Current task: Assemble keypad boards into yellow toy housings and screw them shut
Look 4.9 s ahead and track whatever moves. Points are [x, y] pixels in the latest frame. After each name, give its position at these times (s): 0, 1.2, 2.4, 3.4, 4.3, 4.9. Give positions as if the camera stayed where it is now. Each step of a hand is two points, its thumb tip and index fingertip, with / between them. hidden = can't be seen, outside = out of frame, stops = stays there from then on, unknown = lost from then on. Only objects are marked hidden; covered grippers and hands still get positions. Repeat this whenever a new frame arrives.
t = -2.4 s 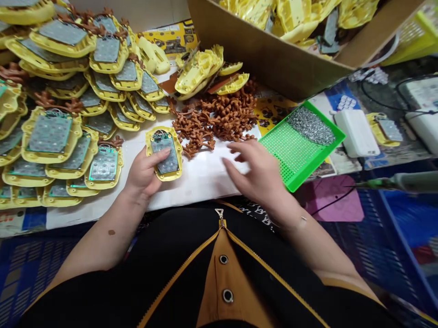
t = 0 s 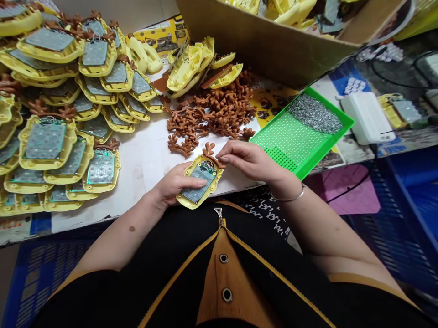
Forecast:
yellow toy housing: [190, 66] [190, 66] [190, 66] [183, 62] [171, 134] [145, 183]
right hand: [220, 158]/[218, 161] [220, 152]/[212, 151] [176, 182]/[176, 179] [175, 100]/[173, 106] [179, 148]/[165, 152] [167, 162]/[146, 137]

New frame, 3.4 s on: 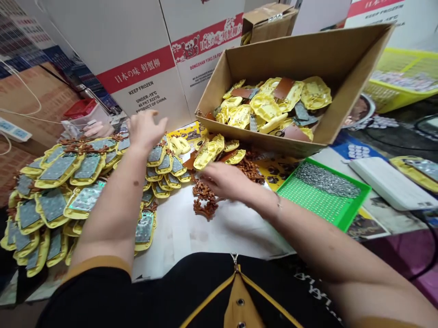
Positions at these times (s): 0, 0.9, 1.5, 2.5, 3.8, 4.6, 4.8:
yellow toy housing: [209, 152] [201, 199] [180, 242] [185, 208] [207, 220] [211, 219] [214, 223]
brown-backed keypad circuit board: hidden hidden [174, 210] [210, 191] [227, 269] [236, 250] [238, 255]
small round black speaker: hidden hidden hidden [243, 216] [221, 215] [225, 211] [223, 212]
left hand: [170, 121]/[160, 116] [183, 182]/[208, 184] [162, 224]/[205, 217] [204, 253]/[193, 186] [192, 227]/[220, 201] [205, 230]/[226, 200] [210, 238]/[230, 204]
right hand: [204, 181]/[203, 182] [208, 217]/[197, 218] [199, 228]/[185, 206] [240, 229]/[233, 192] [223, 221]/[218, 216] [230, 216]/[223, 209] [227, 215]/[220, 210]

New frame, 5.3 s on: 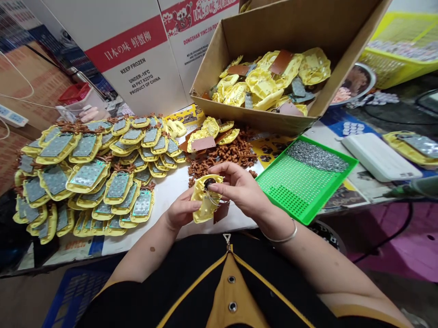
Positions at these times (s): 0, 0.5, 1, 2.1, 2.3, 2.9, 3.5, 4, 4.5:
yellow toy housing: [206, 198] [204, 193] [197, 185] [203, 206] [204, 206] [211, 210] stops
brown-backed keypad circuit board: [222, 211] [217, 211] [220, 198] [218, 179] [217, 178] [212, 180] [221, 185] [225, 183] [215, 183]
small round black speaker: [209, 184] [207, 184] [192, 172] [203, 191] [206, 193] [210, 195] [208, 195] [211, 197] [211, 198]
left hand: [203, 204]/[219, 187] [214, 188]/[213, 184] [198, 174]/[197, 169] [213, 194]/[209, 188] [213, 195]/[209, 190] [214, 200]/[212, 195] [213, 202]/[213, 195] [216, 204]/[216, 196] [215, 205]/[213, 198]
right hand: [206, 187]/[211, 175] [203, 185]/[208, 178] [219, 201]/[216, 184] [215, 186]/[216, 173] [215, 180]/[221, 179] [209, 178]/[221, 182] [221, 192]/[222, 178] [225, 182]/[238, 191] [215, 182]/[220, 187]

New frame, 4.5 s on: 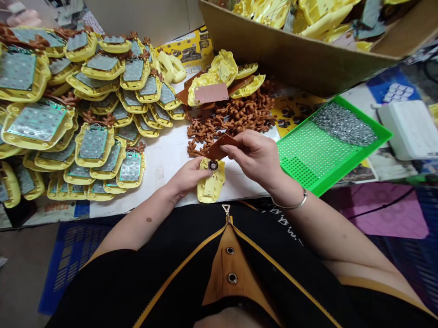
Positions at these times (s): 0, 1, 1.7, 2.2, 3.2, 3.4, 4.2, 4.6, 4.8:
yellow toy housing: [211, 180] [206, 172] [205, 170] [205, 170] [203, 167] [207, 164] [213, 168] stops
brown-backed keypad circuit board: [222, 148] [210, 173] [208, 170] [207, 171] [206, 171] [210, 168] [213, 171] stops
small round black speaker: [213, 165] [202, 155] hidden hidden hidden hidden hidden hidden hidden
left hand: [218, 173]/[215, 166] [209, 163]/[209, 154] [207, 161]/[206, 153] [199, 165]/[205, 155] [207, 161]/[203, 146] [214, 162]/[210, 146] [226, 171]/[218, 155] stops
right hand: [222, 146]/[228, 153] [222, 180]/[215, 179] [219, 177]/[212, 177] [217, 177]/[209, 178] [203, 186]/[198, 151] [207, 185]/[205, 149] [220, 178]/[211, 155] stops

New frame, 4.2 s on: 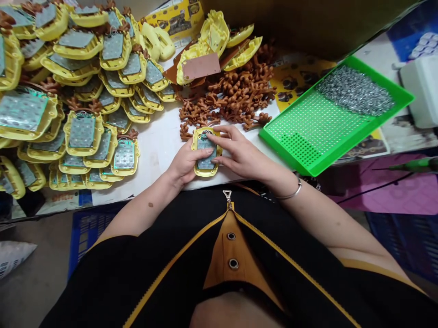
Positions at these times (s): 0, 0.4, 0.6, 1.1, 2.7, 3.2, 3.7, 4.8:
electric screwdriver: [422, 165] [422, 165] [422, 165] outside hidden outside outside outside
yellow toy housing: [205, 151] [204, 152] [205, 153] [256, 157] [252, 153] stops
brown-backed keypad circuit board: [205, 154] [204, 155] [205, 155] [256, 157] [251, 155] stops
left hand: [218, 153]/[210, 138] [217, 152]/[209, 138] [219, 153]/[211, 137] [271, 162]/[264, 147] [268, 155]/[259, 140] stops
right hand: [213, 161]/[202, 137] [212, 161]/[203, 137] [211, 164]/[203, 140] outside unknown

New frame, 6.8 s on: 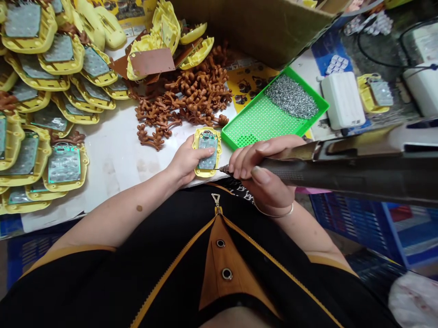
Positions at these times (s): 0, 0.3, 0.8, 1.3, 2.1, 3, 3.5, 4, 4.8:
electric screwdriver: [339, 169] [335, 165] [391, 152] [407, 163] [361, 180] [327, 184] [359, 176] [392, 168] hidden
yellow toy housing: [207, 152] [206, 151] [211, 169] [224, 179] [204, 158] [201, 156] [200, 156] [156, 171] [130, 177]
brown-backed keypad circuit board: [207, 153] [207, 152] hidden hidden [204, 160] [202, 157] [201, 158] [157, 172] [130, 180]
left hand: [218, 151]/[211, 138] [219, 151]/[210, 137] [204, 175]/[224, 164] [213, 181]/[238, 172] [217, 158]/[212, 145] [214, 156]/[209, 144] [213, 157]/[208, 145] [168, 169]/[165, 155] [135, 178]/[143, 159]
right hand: [247, 177]/[262, 158] [247, 174]/[258, 154] [349, 155]/[384, 128] [361, 164]/[394, 138] [274, 178]/[295, 158] [232, 180]/[247, 167] unknown

